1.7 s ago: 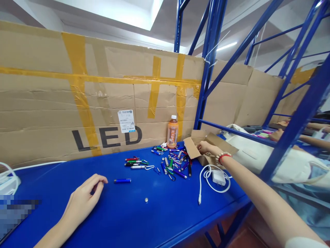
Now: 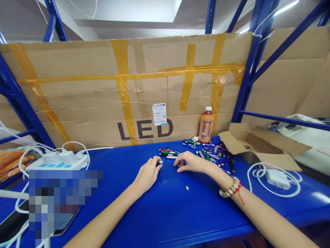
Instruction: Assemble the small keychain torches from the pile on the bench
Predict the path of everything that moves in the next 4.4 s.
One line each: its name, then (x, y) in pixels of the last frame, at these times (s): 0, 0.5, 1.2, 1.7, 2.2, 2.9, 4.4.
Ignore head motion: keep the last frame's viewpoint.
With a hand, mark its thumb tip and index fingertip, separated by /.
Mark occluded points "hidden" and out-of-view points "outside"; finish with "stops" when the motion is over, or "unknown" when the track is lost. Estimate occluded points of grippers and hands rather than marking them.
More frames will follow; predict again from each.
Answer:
blue keychain torch body: (158, 163) (157, 162) (161, 165) (162, 166) (160, 164) (161, 161) (163, 167)
small silver button battery: (187, 187) (181, 160) (166, 160) (166, 160) hidden hidden hidden
small torch end cap: (178, 166) (178, 166) (178, 166) (178, 166) (168, 168) (168, 161) (165, 160)
left hand: (160, 164)/(161, 162) (161, 164)/(160, 162) (164, 168)/(164, 165) (165, 170)/(165, 167) (162, 165)/(164, 163) (160, 164)/(165, 161) (166, 168)/(167, 168)
right hand: (177, 172)/(173, 168) (183, 186)/(179, 183) (167, 163)/(165, 156) (166, 163)/(166, 160) (169, 168)/(168, 168) (168, 157)/(169, 159) (168, 157)/(168, 157)

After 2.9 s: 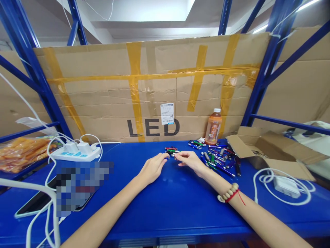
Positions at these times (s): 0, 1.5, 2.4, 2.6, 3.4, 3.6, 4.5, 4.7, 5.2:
blue keychain torch body: (167, 157) (169, 163) (168, 162) (170, 163) (169, 166) (169, 163) (171, 170) (169, 166) (169, 163)
small torch end cap: (174, 156) (172, 156) (170, 157) (170, 158) (169, 168) (170, 165) (171, 173) (168, 169) (168, 167)
left hand: (166, 160)/(171, 157) (171, 164)/(172, 164) (169, 163)/(172, 163) (170, 164)/(172, 165) (170, 167)/(174, 166) (169, 164)/(175, 162) (171, 170)/(173, 172) (169, 167)/(170, 169) (169, 164)/(174, 163)
right hand: (174, 154)/(174, 156) (174, 154)/(174, 154) (173, 159)/(173, 160) (173, 160)/(173, 161) (170, 168)/(178, 164) (170, 162)/(173, 161) (172, 172)/(178, 173) (168, 168)/(177, 170) (168, 163)/(176, 167)

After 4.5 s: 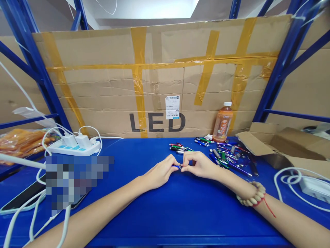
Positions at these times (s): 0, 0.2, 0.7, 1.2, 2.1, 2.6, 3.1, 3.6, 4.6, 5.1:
blue keychain torch body: (177, 167) (175, 162) (175, 159) (175, 160) (174, 161) (175, 158) (175, 158) (174, 159) (175, 163) (174, 161)
small torch end cap: (181, 167) (179, 162) (178, 158) (178, 159) (178, 161) (179, 157) (177, 156) (177, 157) (179, 163) (178, 161)
left hand: (177, 166)/(179, 169) (176, 163)/(176, 165) (176, 160)/(181, 159) (175, 160)/(180, 161) (174, 161)/(174, 165) (177, 163)/(181, 156) (176, 161)/(181, 157) (175, 161)/(179, 161) (177, 166)/(181, 162) (177, 163)/(180, 159)
right hand: (179, 168)/(185, 170) (175, 163)/(185, 167) (175, 158)/(183, 163) (178, 161)/(179, 161) (175, 160)/(179, 164) (177, 157)/(182, 164) (175, 155)/(180, 158) (180, 158)/(176, 156) (178, 164)/(181, 167) (177, 162)/(182, 164)

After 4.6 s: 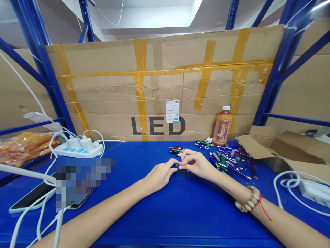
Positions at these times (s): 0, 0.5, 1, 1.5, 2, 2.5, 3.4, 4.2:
right hand: (178, 167)/(181, 170) (177, 164)/(181, 167) (176, 163)/(181, 166) (177, 163)/(179, 158) (180, 163)/(178, 162) (181, 167)/(182, 171) stops

